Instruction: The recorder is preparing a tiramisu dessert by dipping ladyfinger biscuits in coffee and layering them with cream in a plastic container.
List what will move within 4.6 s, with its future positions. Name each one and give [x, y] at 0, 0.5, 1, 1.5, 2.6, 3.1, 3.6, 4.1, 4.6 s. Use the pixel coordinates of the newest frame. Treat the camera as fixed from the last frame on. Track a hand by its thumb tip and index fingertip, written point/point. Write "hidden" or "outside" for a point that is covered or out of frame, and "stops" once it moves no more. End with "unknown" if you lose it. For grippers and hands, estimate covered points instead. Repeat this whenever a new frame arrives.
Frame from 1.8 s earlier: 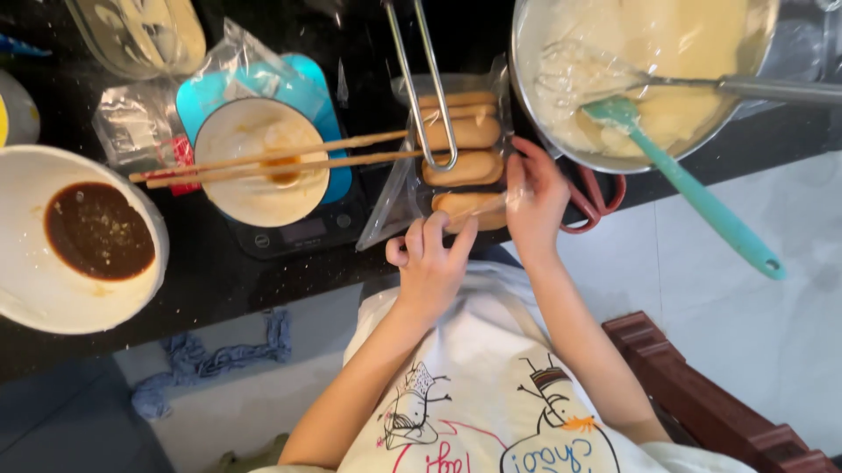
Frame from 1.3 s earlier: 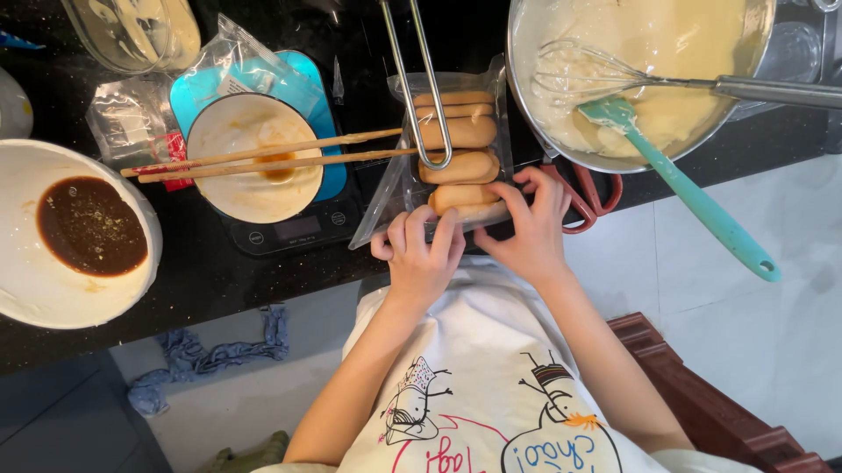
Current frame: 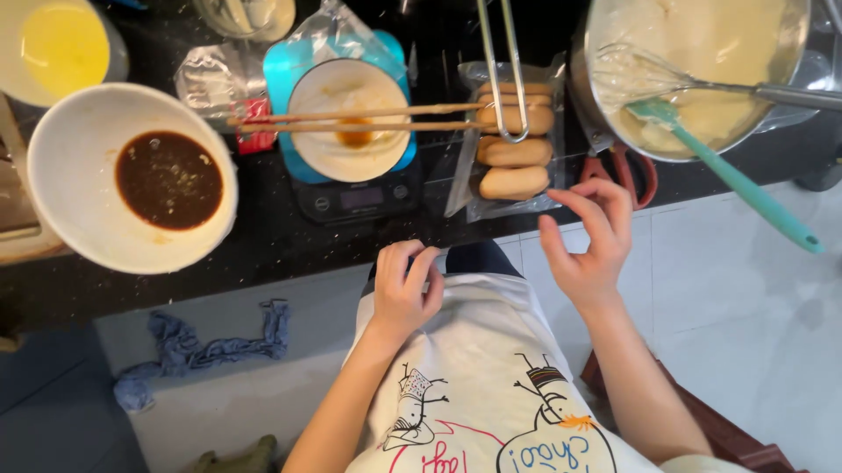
pair of wooden chopsticks: [353, 120] [345, 119] [669, 190] [633, 257] [692, 222] [618, 217] [579, 224] [568, 225] [629, 203]
ladyfinger biscuit: [516, 152] [516, 152] [516, 152] [516, 152] [543, 161] [503, 148] stops
left hand: [431, 271]/[435, 251] [371, 291]/[369, 278] [379, 278]/[377, 268] [406, 254]/[401, 240] [396, 259]/[390, 247] [363, 237]/[358, 224] [336, 221]/[330, 205] [348, 218]/[342, 203] [361, 221]/[356, 206]
right hand: [537, 218]/[548, 195] [346, 127]/[357, 114] [790, 212]/[748, 207] [601, 250]/[603, 234] [667, 209]/[672, 203] [586, 201]/[589, 182] [561, 211]/[564, 195] [545, 228]/[554, 210] [582, 202]/[586, 185]

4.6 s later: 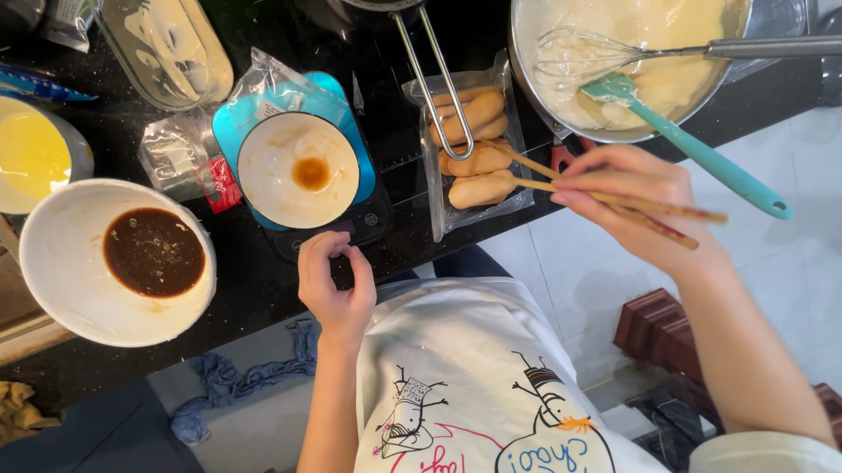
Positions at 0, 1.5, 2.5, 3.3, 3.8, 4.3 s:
pair of wooden chopsticks: [605, 197] [630, 159] [476, 204] [465, 226] [341, 227] [177, 308]
clear oval container with cream: [164, 46] [164, 46] [164, 46] [182, 28] outside outside
ladyfinger biscuit: [475, 160] [485, 162] [306, 199] [307, 193] [191, 247] [89, 243]
left hand: [352, 249]/[343, 237] [372, 265]/[363, 255] [70, 320]/[46, 317] [174, 44]/[170, 54] outside outside
right hand: [563, 198]/[564, 182] [587, 171]/[562, 151] [489, 187]/[482, 178] [480, 213]/[473, 197] [349, 210]/[327, 206] [194, 320]/[137, 309]

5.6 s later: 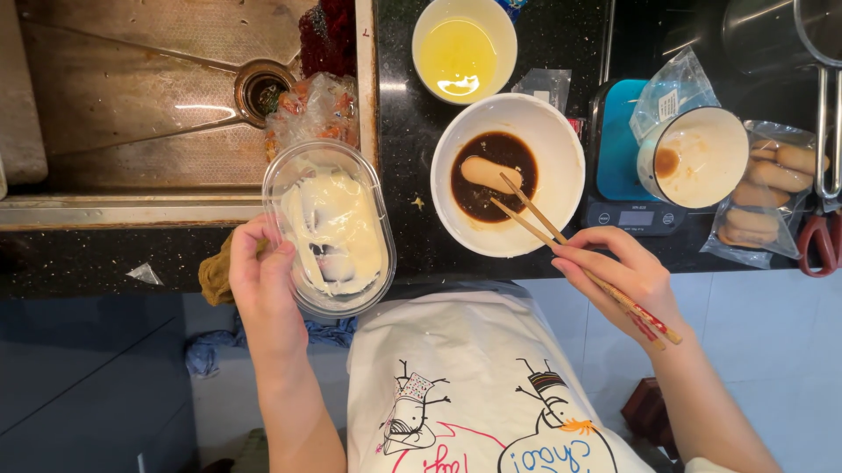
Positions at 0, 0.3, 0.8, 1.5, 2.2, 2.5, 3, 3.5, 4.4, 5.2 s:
pair of wooden chopsticks: [585, 265] [583, 266] [584, 264] [591, 269] [583, 269] [557, 259] [611, 222] [633, 207] [585, 242] [541, 258]
clear oval container with cream: [329, 227] [336, 224] [328, 235] [351, 227] [356, 224] [356, 227] [349, 225] [340, 226] [339, 226] [352, 220]
left hand: [286, 245]/[280, 240] [292, 242]/[285, 236] [290, 250]/[281, 247] [305, 242]/[296, 236] [308, 240]/[299, 233] [310, 241]/[299, 233] [305, 242]/[297, 235] [300, 244]/[291, 239] [301, 243]/[291, 236] [310, 238]/[299, 231]
right hand: [558, 264]/[560, 248] [557, 264]/[559, 248] [559, 263]/[560, 248] [562, 268]/[566, 251] [556, 267]/[559, 250] [535, 262]/[538, 243] [595, 215]/[597, 206] [620, 190]/[615, 186] [574, 243]/[575, 228] [524, 275]/[533, 250]

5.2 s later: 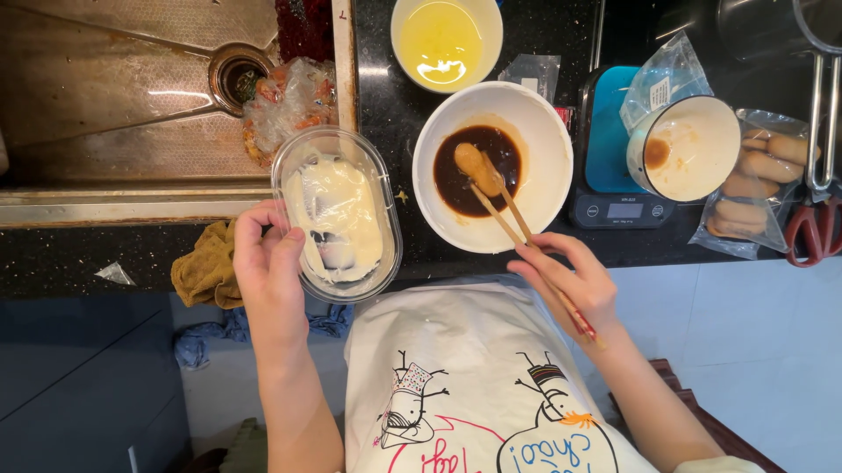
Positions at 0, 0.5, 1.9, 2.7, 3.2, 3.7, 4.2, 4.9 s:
pair of wooden chopsticks: [533, 252] [579, 241] [618, 264] [630, 269] [551, 359] [511, 371] [549, 369] [607, 388]
clear oval container with cream: [337, 214] [335, 212] [356, 203] [386, 205] [434, 215] [433, 225] [441, 233] [481, 241]
ladyfinger biscuit: [479, 168] [493, 163] [514, 184] [518, 182] [443, 209] [418, 205] [429, 205] [478, 211]
left hand: [295, 233]/[284, 226] [296, 229]/[284, 223] [292, 244]/[339, 212] [349, 252]/[371, 151] [420, 285]/[409, 175] [418, 289]/[415, 174] [419, 295]/[429, 174] [454, 306]/[466, 191]
right hand: [516, 270]/[524, 245] [567, 236]/[573, 222] [619, 256]/[622, 239] [630, 260]/[630, 247] [566, 414]/[551, 359] [519, 429]/[492, 355] [520, 384]/[531, 350] [581, 398]/[593, 364]

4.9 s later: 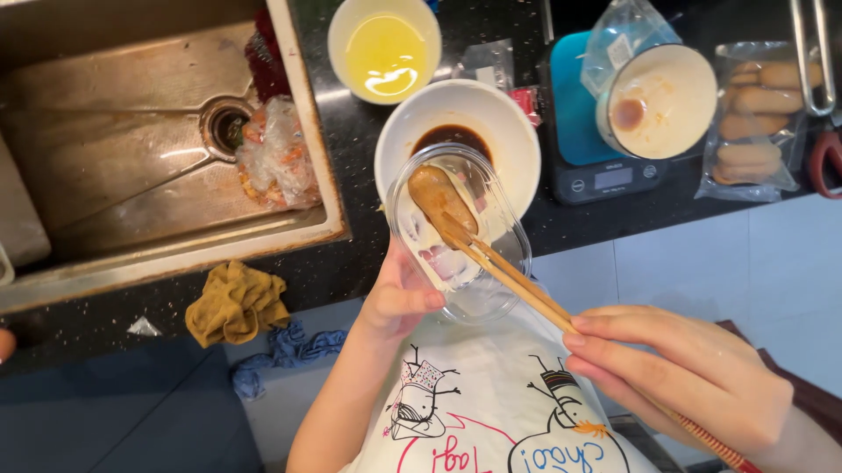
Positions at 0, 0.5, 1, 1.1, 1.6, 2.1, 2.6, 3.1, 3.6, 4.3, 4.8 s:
pair of wooden chopsticks: [605, 355] [824, 295] outside outside outside outside outside outside outside outside [592, 225]
clear oval container with cream: [459, 234] [582, 221] [679, 211] [687, 214] [700, 195] [705, 185] [683, 184] [672, 188] [677, 188] [522, 213] [349, 246]
ladyfinger biscuit: [442, 206] [575, 193] [683, 184] [692, 186] [703, 167] [708, 157] [687, 157] [676, 160] [678, 160] [519, 185] [350, 220]
ladyfinger biscuit: [753, 126] [753, 126] [753, 126] [753, 126] [753, 126] [753, 126] [759, 136] [771, 131] [774, 130] [706, 168] [522, 144]
left hand: [441, 303]/[439, 189] [573, 285]/[562, 183] [676, 268]/[649, 198] [693, 262]/[662, 193] [715, 242]/[667, 167] [723, 233]/[670, 158] [696, 231]/[652, 164] [679, 238]/[639, 168] [684, 237]/[646, 167] [499, 279]/[502, 212] [347, 320]/[342, 231]
right hand: [583, 369]/[584, 333] outside outside outside [834, 223]/outside [822, 215]/outside [821, 216]/[821, 191] [838, 218]/[841, 199] outside outside [584, 238]/[566, 219]

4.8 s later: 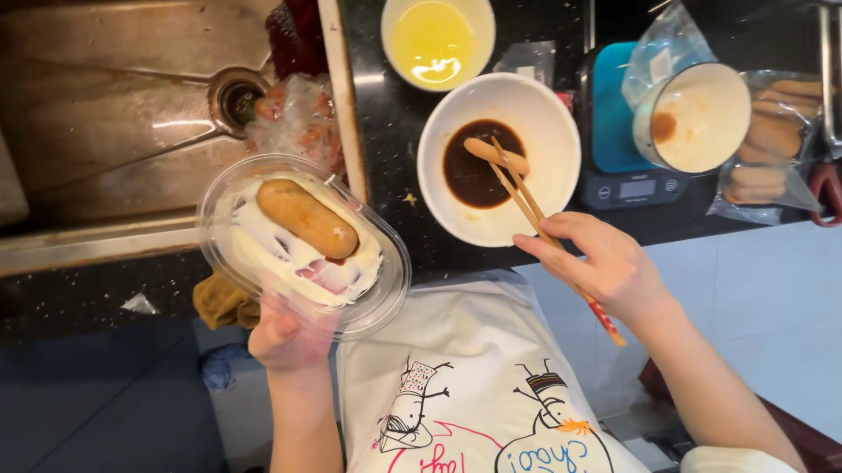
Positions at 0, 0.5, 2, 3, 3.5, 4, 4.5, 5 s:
pair of wooden chopsticks: [555, 247] [577, 263] [570, 265] [567, 262] [564, 261] [564, 261] [563, 261] [557, 262]
clear oval container with cream: [304, 246] [317, 248] [337, 245] stops
ladyfinger biscuit: [308, 218] [318, 221] [338, 220] stops
ladyfinger biscuit: [496, 156] [482, 161] [479, 165] stops
left hand: [291, 325]/[300, 228] [298, 322]/[310, 231] [316, 318]/[326, 221] [316, 317]/[328, 211] stops
right hand: [547, 259]/[530, 238] [557, 258]/[559, 241] [545, 261]/[551, 244] [543, 260]/[547, 244] [540, 259]/[545, 242] [538, 258]/[543, 244] stops

